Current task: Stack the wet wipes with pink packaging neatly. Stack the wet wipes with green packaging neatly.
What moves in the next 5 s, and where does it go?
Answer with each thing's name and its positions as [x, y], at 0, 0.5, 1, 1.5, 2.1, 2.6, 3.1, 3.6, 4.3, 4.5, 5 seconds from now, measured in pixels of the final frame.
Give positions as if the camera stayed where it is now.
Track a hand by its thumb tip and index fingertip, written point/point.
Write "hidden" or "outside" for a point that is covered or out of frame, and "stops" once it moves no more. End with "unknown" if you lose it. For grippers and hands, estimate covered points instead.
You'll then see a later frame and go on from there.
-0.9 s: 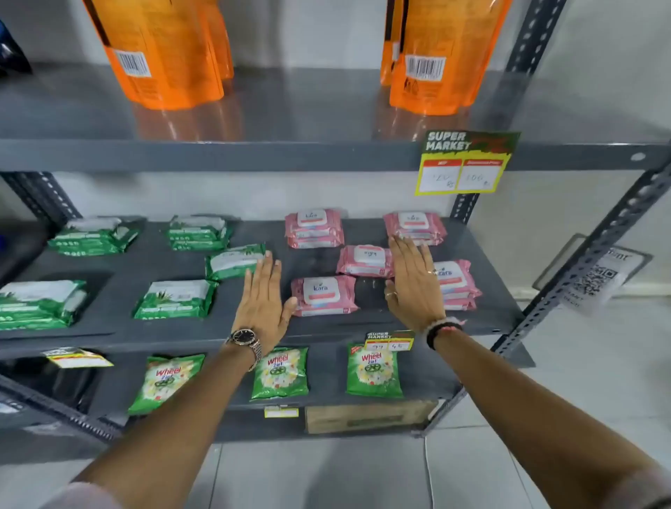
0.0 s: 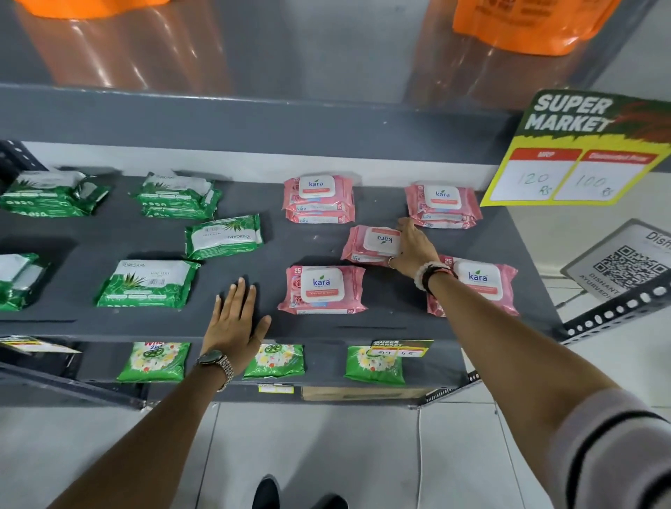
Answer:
pink Kara wet wipes pack: [375, 246] [337, 267] [322, 277] [323, 281] [327, 289] [314, 281] [323, 277] [316, 276] [331, 278] stops
green aloe wet wipes pack: [223, 236] [223, 236] [223, 236] [223, 236] [223, 236] [223, 236] [223, 236] [223, 236] [214, 236] [215, 238] [201, 246]
left hand: [266, 315]/[248, 285] [266, 316]/[249, 283] [263, 315]/[249, 285] [257, 321]/[250, 295] [255, 322]/[250, 295] [254, 321]/[249, 291] [254, 323]/[249, 290] [245, 325]/[236, 290] [74, 312]/[75, 286] [78, 313]/[82, 291] [74, 315]/[82, 292]
right hand: [392, 264]/[400, 230] [351, 291]/[361, 245] [328, 304]/[330, 247] [300, 278]/[342, 259] [335, 288]/[310, 255] [301, 271]/[319, 256] [323, 299]/[323, 251] [305, 299]/[314, 245] [224, 246]/[223, 209] [224, 247]/[224, 222] [207, 261]/[206, 229]

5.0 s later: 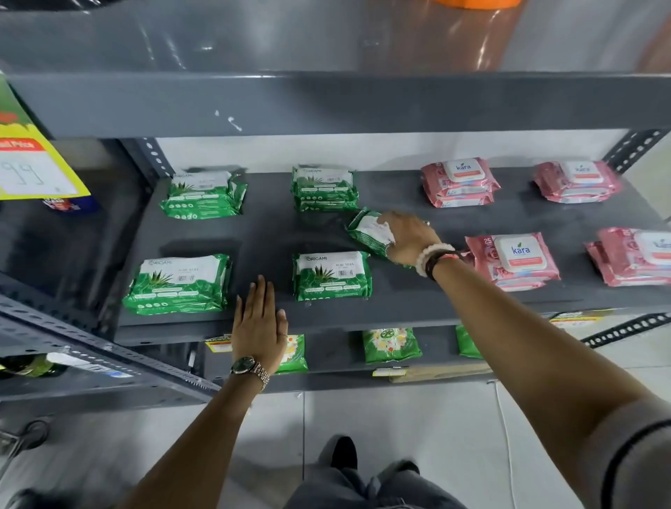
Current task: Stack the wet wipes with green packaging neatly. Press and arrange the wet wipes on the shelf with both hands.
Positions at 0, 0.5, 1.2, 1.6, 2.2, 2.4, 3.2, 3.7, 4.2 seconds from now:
green aloe wet wipes pack: [381, 235] [381, 233] [331, 266] [329, 267] [333, 270] [330, 274] [327, 267] [347, 267] [347, 267]
left hand: [278, 310]/[266, 289] [279, 310]/[267, 287] [278, 309]/[266, 288] [279, 310]/[267, 288] [278, 310]/[268, 287] [278, 310]/[268, 287] [279, 311]/[268, 288] [356, 252]/[346, 226] [352, 251]/[339, 228]
right hand: [395, 249]/[382, 219] [376, 258]/[394, 224] [340, 291]/[332, 241] [328, 283]/[327, 237] [361, 259]/[313, 258] [352, 282]/[325, 248] [322, 287]/[327, 242] [460, 224]/[473, 203] [488, 240]/[489, 225]

